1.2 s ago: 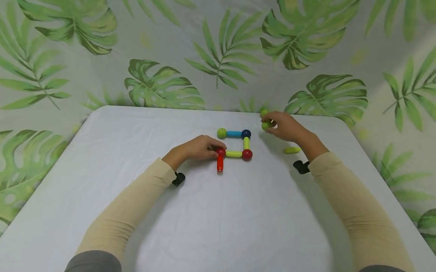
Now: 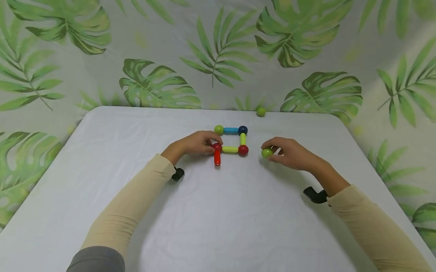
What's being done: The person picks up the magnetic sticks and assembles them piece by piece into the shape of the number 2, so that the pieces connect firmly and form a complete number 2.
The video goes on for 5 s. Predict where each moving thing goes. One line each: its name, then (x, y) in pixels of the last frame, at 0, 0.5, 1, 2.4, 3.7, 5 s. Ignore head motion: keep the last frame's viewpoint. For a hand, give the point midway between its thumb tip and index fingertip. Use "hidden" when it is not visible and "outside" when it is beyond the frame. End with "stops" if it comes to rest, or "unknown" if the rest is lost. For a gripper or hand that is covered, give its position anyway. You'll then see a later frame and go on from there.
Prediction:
green magnetic ball: (266, 153) (243, 175) (227, 177) (217, 173) stops
left hand: (221, 148) (221, 148) (221, 148) (221, 148) (221, 149) (217, 168)
right hand: (267, 154) (245, 173) (229, 176) (222, 172) (245, 159) (295, 159)

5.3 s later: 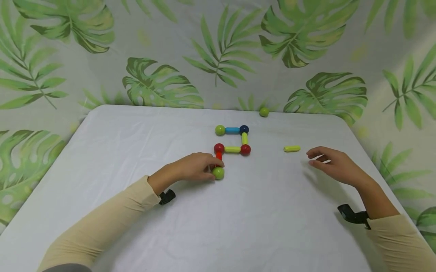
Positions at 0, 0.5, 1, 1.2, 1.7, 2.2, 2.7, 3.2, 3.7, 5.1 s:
yellow-green magnetic stick: (292, 149) (292, 149) (292, 149) (292, 149) (291, 150) (290, 153) (283, 161) (279, 175) (273, 178) (253, 178)
right hand: (309, 159) (308, 158) (306, 156) (306, 153) (294, 151) (292, 154) (286, 162) (280, 175) (273, 177) (252, 178)

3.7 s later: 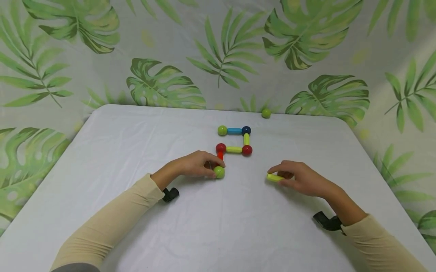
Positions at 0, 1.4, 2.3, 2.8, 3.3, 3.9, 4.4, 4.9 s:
yellow-green magnetic stick: (275, 178) (255, 178) (240, 175) (234, 174) stops
right hand: (275, 178) (254, 178) (241, 176) (236, 175) (235, 174) (234, 174) (257, 153) (279, 135)

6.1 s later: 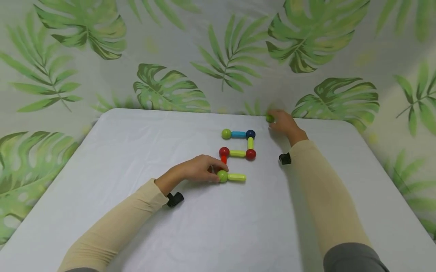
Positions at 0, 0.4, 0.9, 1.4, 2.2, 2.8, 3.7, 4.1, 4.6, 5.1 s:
green magnetic ball: (270, 118) (271, 123) (275, 126) (274, 152) (278, 178) (272, 179) (256, 179) (252, 180) stops
right hand: (272, 119) (273, 123) (274, 127) (276, 151) (279, 178) (273, 179) (258, 179) (254, 179) (259, 161) (255, 159)

